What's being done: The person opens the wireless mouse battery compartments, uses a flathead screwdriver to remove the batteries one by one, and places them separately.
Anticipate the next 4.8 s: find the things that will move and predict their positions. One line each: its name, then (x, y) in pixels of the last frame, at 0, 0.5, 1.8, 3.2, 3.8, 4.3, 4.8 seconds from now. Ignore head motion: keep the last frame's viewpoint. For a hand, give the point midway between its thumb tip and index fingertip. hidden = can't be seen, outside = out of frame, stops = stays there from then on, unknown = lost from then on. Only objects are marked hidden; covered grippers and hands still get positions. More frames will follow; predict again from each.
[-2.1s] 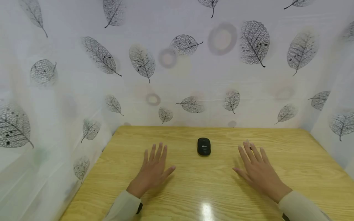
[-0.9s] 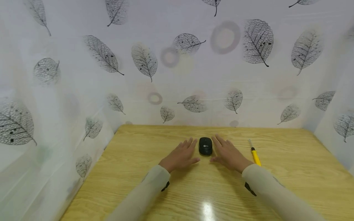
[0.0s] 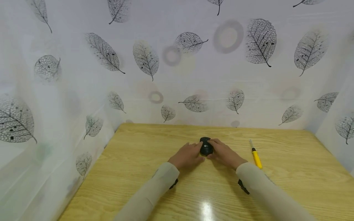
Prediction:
left hand: (204, 151) (204, 151) (204, 146) (208, 143) (206, 142) stops
right hand: (208, 149) (207, 149) (209, 146) (209, 140) (208, 141) stops

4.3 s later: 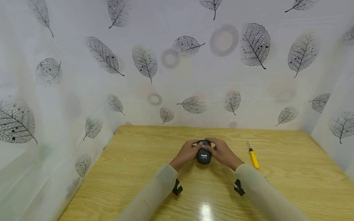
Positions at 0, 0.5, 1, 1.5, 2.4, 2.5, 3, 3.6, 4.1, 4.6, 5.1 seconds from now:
black battery cover: (205, 142) (205, 142) (205, 142) (204, 141) (205, 140) (205, 138) (206, 136) (211, 142) (211, 146) stops
left hand: (203, 142) (203, 142) (202, 142) (203, 144) (202, 147) (202, 147) (202, 150) (196, 149) stops
right hand: (204, 143) (205, 143) (204, 144) (203, 144) (204, 141) (204, 140) (205, 136) (210, 141) (210, 146) stops

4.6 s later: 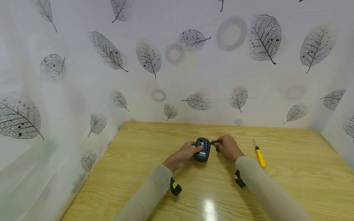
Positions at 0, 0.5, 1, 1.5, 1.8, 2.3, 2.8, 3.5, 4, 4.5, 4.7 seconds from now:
yellow-handled screwdriver: (259, 154) (259, 154) (259, 154) (259, 154) (259, 154) (260, 154) (260, 155) (250, 144) (241, 138) (235, 138) (233, 139)
right hand: (216, 144) (216, 144) (222, 138) (244, 139) (254, 146) (259, 156) (262, 159) (254, 148) (245, 139) (238, 136) (236, 136)

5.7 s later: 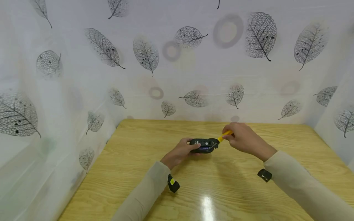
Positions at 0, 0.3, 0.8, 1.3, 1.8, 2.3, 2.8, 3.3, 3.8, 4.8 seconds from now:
yellow-handled screwdriver: (223, 138) (224, 138) (229, 141) (230, 142) (231, 145) (231, 148) (230, 148) (230, 149) (236, 141) (257, 138)
right hand: (223, 137) (228, 138) (235, 142) (237, 144) (238, 148) (237, 151) (236, 152) (235, 153) (243, 145) (262, 147)

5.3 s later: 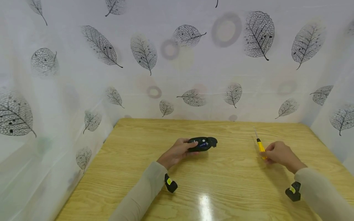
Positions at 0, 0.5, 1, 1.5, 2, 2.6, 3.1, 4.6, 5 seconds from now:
yellow-handled screwdriver: (261, 146) (260, 151) (262, 152) (265, 154) stops
right hand: (263, 154) (263, 159) (262, 161) (260, 155) (239, 155) (219, 147) (211, 147) stops

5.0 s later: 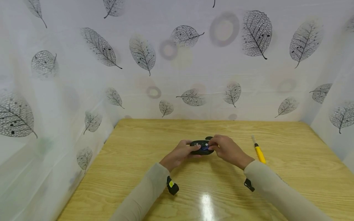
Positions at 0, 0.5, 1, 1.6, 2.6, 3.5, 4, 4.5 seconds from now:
blue battery: (206, 148) (207, 147) (214, 143) (226, 144) (228, 145) stops
right hand: (209, 148) (210, 147) (218, 142) (228, 144) (232, 147) stops

